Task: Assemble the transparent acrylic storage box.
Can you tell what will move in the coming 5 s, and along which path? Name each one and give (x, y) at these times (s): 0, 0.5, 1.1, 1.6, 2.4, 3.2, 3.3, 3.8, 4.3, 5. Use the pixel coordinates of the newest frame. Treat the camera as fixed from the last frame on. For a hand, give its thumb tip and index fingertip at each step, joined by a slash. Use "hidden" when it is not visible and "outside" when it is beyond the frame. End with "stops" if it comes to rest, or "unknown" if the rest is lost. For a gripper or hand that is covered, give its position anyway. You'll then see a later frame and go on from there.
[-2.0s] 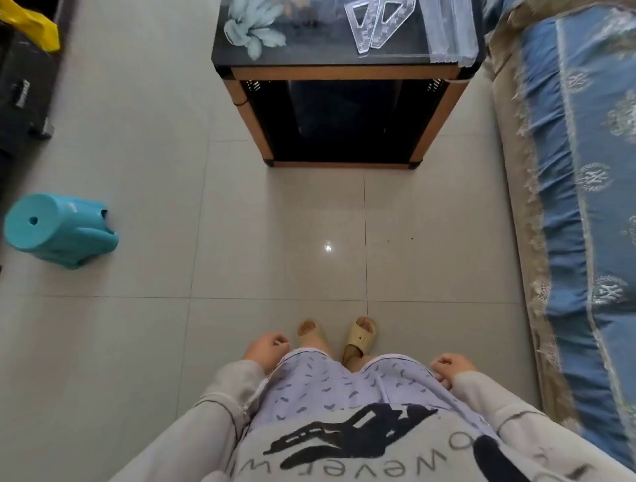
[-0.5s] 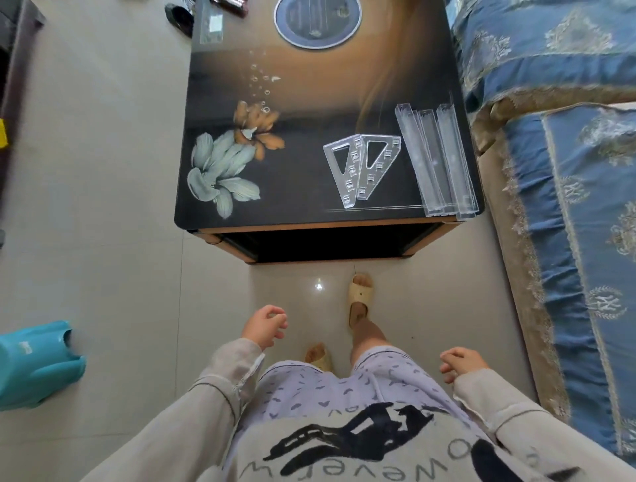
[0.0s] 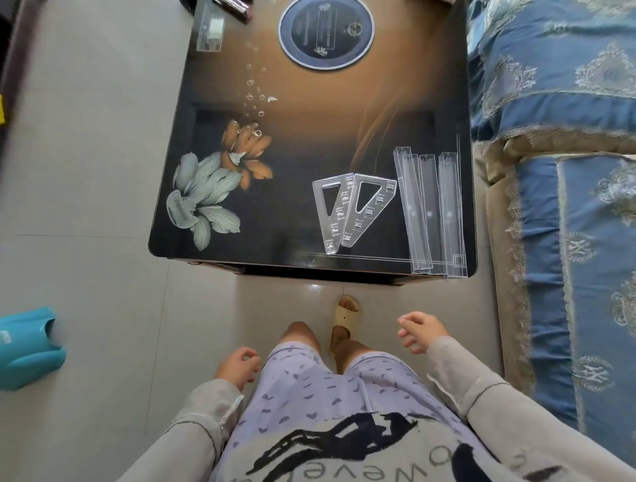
clear triangular acrylic side panel: (333, 209) (333, 209) (334, 192) (334, 194) (274, 178) (272, 182) (271, 184) (268, 181) (264, 185) (255, 181)
clear acrylic shelf strip: (415, 212) (415, 212) (411, 195) (410, 200) (343, 223) (335, 231) (334, 230) (329, 233) (327, 231) (314, 221)
left hand: (254, 360)/(260, 355) (288, 289)/(289, 288) (350, 208)/(334, 192) (351, 197)/(332, 197) (271, 182)/(275, 179) (265, 185)/(272, 182) (264, 185)/(271, 182) (263, 186)/(270, 183) (269, 220)/(265, 222) (284, 211)/(279, 199)
right hand: (402, 322)/(400, 325) (415, 290)/(416, 291) (399, 204)/(424, 192) (402, 203)/(418, 199) (329, 228)/(331, 208) (318, 236)/(315, 217) (318, 235)/(314, 215) (314, 236)/(311, 219) (311, 236)/(310, 218) (327, 219)/(333, 205)

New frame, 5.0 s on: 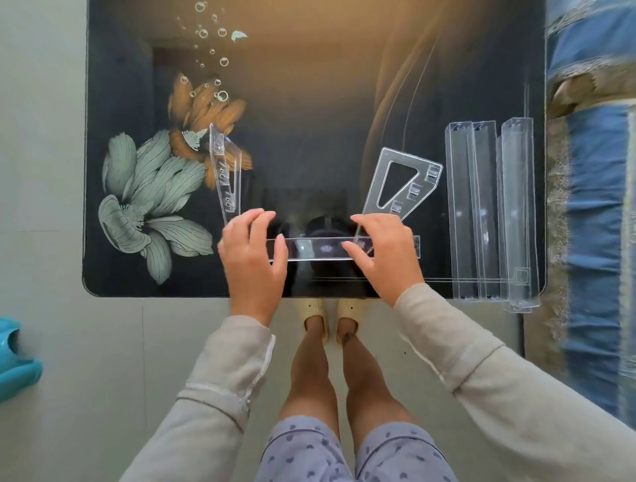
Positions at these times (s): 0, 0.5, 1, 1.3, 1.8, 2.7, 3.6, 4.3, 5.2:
clear triangular acrylic side panel: (229, 184) (225, 186) (225, 186) (234, 188) (227, 186) (213, 192) (218, 192) (248, 189) (239, 180)
clear triangular acrylic side panel: (399, 189) (401, 191) (402, 184) (407, 189) (426, 194) (416, 188) (415, 188) (447, 192) (447, 200)
clear acrylic shelf strip: (326, 248) (323, 248) (323, 248) (316, 266) (324, 254) (315, 252) (317, 253) (339, 253) (338, 253)
left hand: (278, 235)/(268, 214) (372, 199)/(372, 184) (388, 201)/(382, 189) (396, 303)/(386, 255) (374, 275)/(377, 250) (370, 259)/(375, 235) (377, 261)/(380, 241) (396, 274)/(402, 251) (248, 213)/(243, 210)
right hand: (344, 239)/(350, 214) (418, 210)/(412, 209) (393, 206)/(401, 207) (401, 209)/(418, 211) (422, 213)/(430, 216) (410, 217)/(403, 221) (413, 219)/(404, 228) (439, 223)/(433, 240) (498, 210)/(532, 202)

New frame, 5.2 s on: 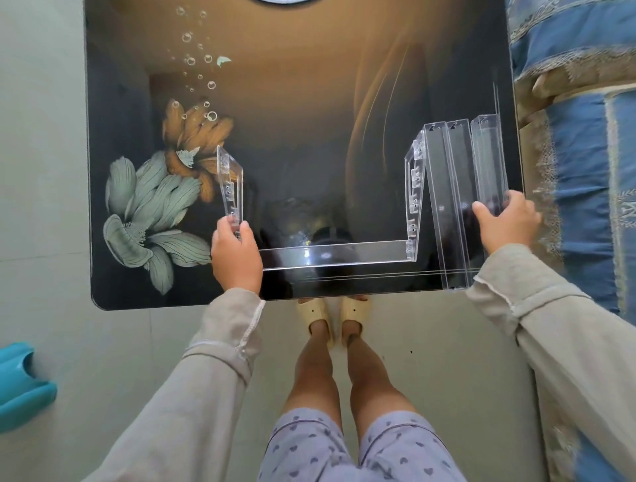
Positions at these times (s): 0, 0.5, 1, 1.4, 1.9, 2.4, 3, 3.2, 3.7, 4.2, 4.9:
clear triangular acrylic side panel: (231, 194) (245, 199) (242, 202) (243, 203) (244, 201) (240, 201) (250, 205) (250, 205) (250, 205) (250, 205) (243, 204)
clear triangular acrylic side panel: (414, 194) (414, 194) (414, 194) (414, 194) (414, 194) (427, 193) (427, 201) (430, 197) stops
clear acrylic shelf strip: (326, 254) (338, 257) stops
clear acrylic shelf strip: (493, 194) (489, 181) (336, 228) (338, 237) stops
clear acrylic shelf strip: hidden hidden (493, 210) (493, 210) (493, 210) (493, 210) (493, 210) (493, 210) (493, 208) (517, 207) (342, 221)
left hand: (239, 223)/(235, 221) (247, 238)/(248, 223) (244, 251)/(245, 231) (243, 259)/(245, 236) (250, 241)/(253, 245) (300, 236)/(291, 213) (408, 238)/(414, 213) (409, 237)/(416, 213) (384, 254)/(386, 226) (388, 256)/(392, 220) (245, 234)/(233, 209)
right hand: (475, 202)/(507, 193) (475, 195)/(495, 182) (329, 239)/(318, 212) (329, 245)/(319, 219) (330, 245)/(321, 219) (422, 241)/(424, 221) (431, 241)/(426, 236) (434, 238)/(429, 232) (506, 225)/(508, 216) (541, 212)/(530, 210) (323, 231)/(315, 196)

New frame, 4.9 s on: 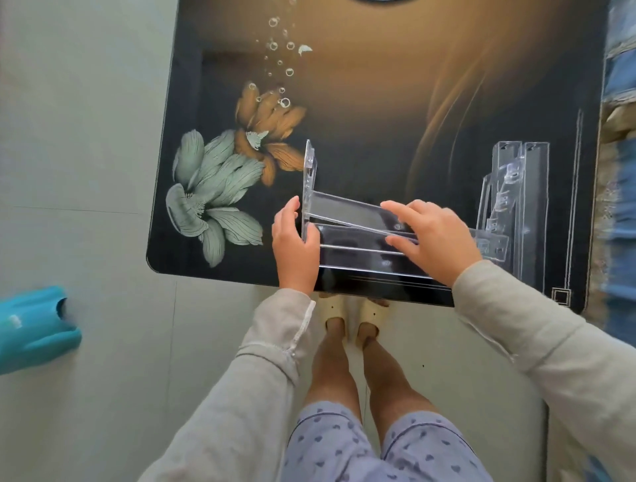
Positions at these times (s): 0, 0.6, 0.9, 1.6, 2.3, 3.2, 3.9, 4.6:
clear triangular acrylic side panel: (499, 211) (499, 211) (499, 211) (502, 214) (498, 223) (517, 207) stops
clear acrylic shelf strip: (534, 221) (534, 221) (534, 221) (534, 221) (534, 221) (534, 221) (583, 220) (421, 201)
left hand: (308, 224)/(298, 198) (308, 204)/(309, 204) (304, 202)/(303, 204) (392, 220)/(387, 197) (473, 238)/(484, 211) (402, 253)/(408, 220) (415, 250)/(414, 211) (311, 198)/(306, 172)
right hand: (385, 234)/(382, 198) (386, 226)/(378, 194) (387, 226)/(380, 195) (478, 249)/(478, 225) (489, 252)/(484, 242) (507, 251)/(499, 247) (600, 224)/(588, 219) (393, 212)/(397, 176)

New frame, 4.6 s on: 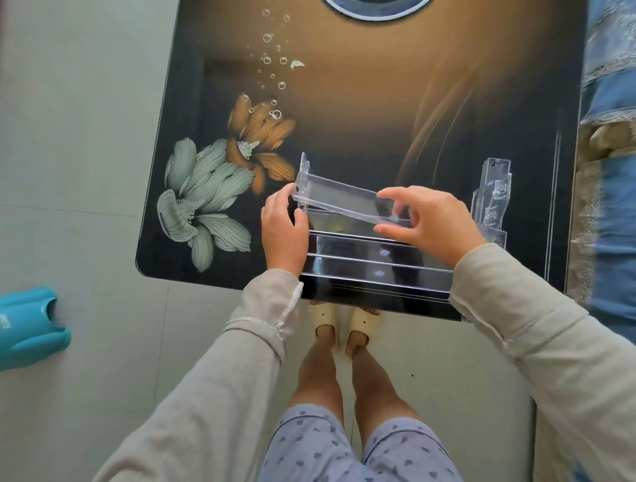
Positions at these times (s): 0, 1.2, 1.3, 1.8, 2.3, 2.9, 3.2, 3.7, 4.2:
clear triangular acrylic side panel: (301, 201) (304, 195) (303, 194) (306, 187) (314, 214) stops
clear triangular acrylic side panel: (490, 217) (490, 217) (490, 217) (490, 217) (491, 228) (503, 228) (508, 227) (521, 227) (527, 211)
clear acrylic shelf strip: (399, 215) (401, 209) (401, 208) (395, 203) (387, 208) stops
left hand: (295, 208)/(292, 183) (302, 190)/(303, 198) (300, 190)/(302, 198) (358, 198)/(345, 172) (482, 219)/(484, 190) (481, 219)/(483, 194) (478, 222)/(479, 193) (473, 223)/(476, 198) (427, 245)/(431, 209)
right hand: (373, 224)/(377, 190) (373, 215)/(373, 191) (371, 214)/(372, 189) (423, 215)/(439, 184) (482, 235)/(489, 219) (482, 238)/(489, 221) (482, 237)/(488, 220) (482, 238)/(488, 221) (513, 249)/(509, 240)

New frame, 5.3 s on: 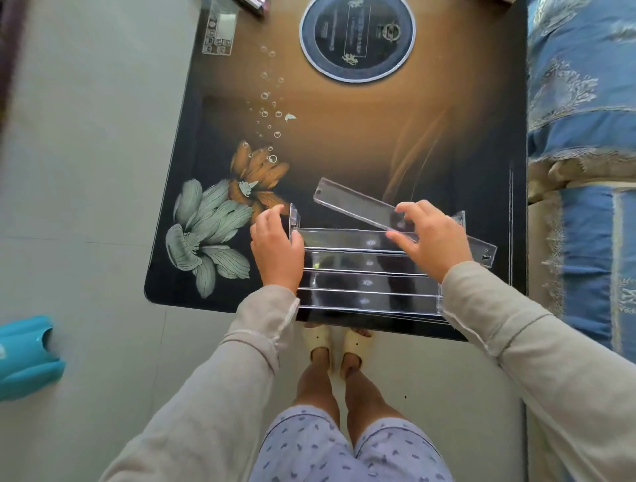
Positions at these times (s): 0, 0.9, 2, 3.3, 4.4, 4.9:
clear triangular acrylic side panel: (295, 229) (291, 227) hidden (290, 251) stops
clear triangular acrylic side panel: (457, 227) (457, 227) (457, 227) (455, 260) (448, 270) (448, 270)
clear acrylic shelf strip: (402, 223) (377, 219) (370, 218) (367, 223) (374, 223) (374, 223)
left hand: (291, 230)/(281, 208) (290, 224)/(288, 200) (312, 200)/(298, 178) (450, 226)/(451, 202) (301, 344)/(305, 341) (239, 382)/(247, 379)
right hand: (386, 231)/(396, 210) (364, 231)/(365, 208) (372, 229)/(374, 194) (451, 240)/(453, 223) (453, 297)/(454, 287) (432, 428)/(426, 420)

